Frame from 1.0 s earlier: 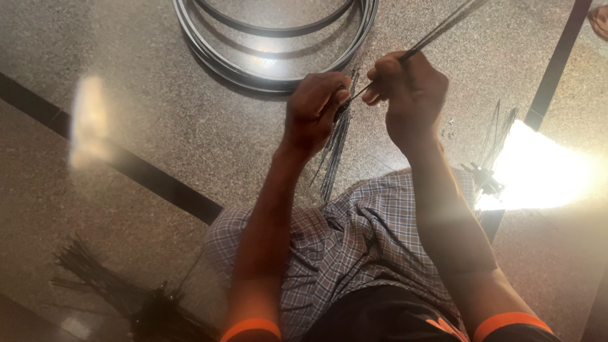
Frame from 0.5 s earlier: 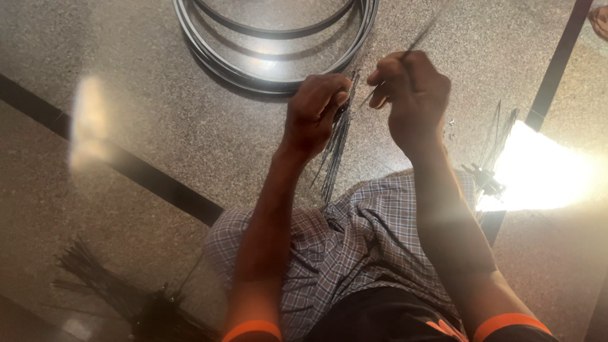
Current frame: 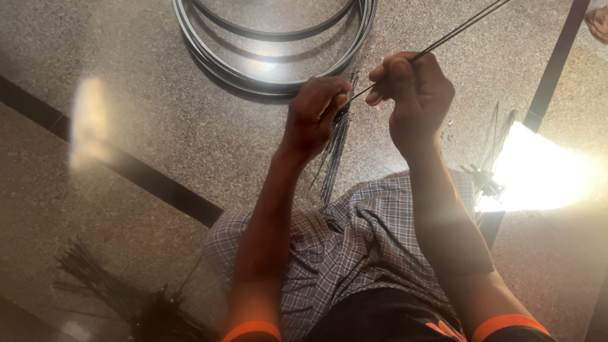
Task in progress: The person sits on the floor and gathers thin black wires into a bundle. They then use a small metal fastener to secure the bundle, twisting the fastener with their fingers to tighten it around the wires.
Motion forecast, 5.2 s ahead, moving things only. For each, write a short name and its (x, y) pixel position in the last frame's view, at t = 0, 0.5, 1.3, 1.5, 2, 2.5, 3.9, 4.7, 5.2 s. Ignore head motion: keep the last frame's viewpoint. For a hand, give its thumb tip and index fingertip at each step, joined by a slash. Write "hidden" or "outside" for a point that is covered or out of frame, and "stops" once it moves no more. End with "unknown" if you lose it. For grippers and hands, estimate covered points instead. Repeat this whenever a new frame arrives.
few thin black wires: (423, 52) (369, 62) (399, 53) (359, 95) hidden hidden hidden hidden hidden
single thin black wire: hidden hidden hidden hidden hidden hidden (474, 76) (422, 61) hidden
left hand: (345, 93)/(347, 88) (342, 90)/(342, 90) (343, 93)/(345, 93) (347, 94)/(347, 93) (339, 90)/(342, 92) (331, 89)/(334, 90) (351, 100)/(350, 96) (353, 98)/(352, 96) (354, 97)/(354, 93)
right hand: (400, 63)/(387, 65) (355, 75)/(356, 86) (386, 58)/(373, 67) (367, 61)/(361, 74) (372, 110)/(372, 117) (339, 137)/(351, 146) (480, 75)/(444, 91) (436, 49)/(437, 41) (367, 80)/(368, 79)

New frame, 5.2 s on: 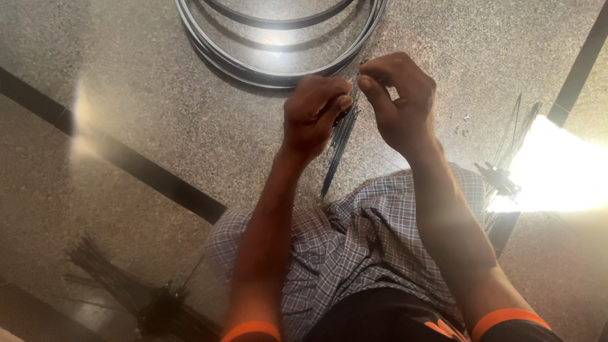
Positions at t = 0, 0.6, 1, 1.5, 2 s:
black metal hub with wire spokes: (341, 114) (342, 121) (334, 120) (329, 115) (393, 90)
left hand: (349, 95)/(350, 90) (350, 95)/(349, 91) (343, 95)/(342, 92) (327, 88)/(325, 84) (359, 130)/(359, 128)
right hand: (364, 76)/(364, 75) (319, 133)/(329, 97) (320, 134)/(326, 108) (342, 135)/(340, 128) (427, 118)/(418, 88)

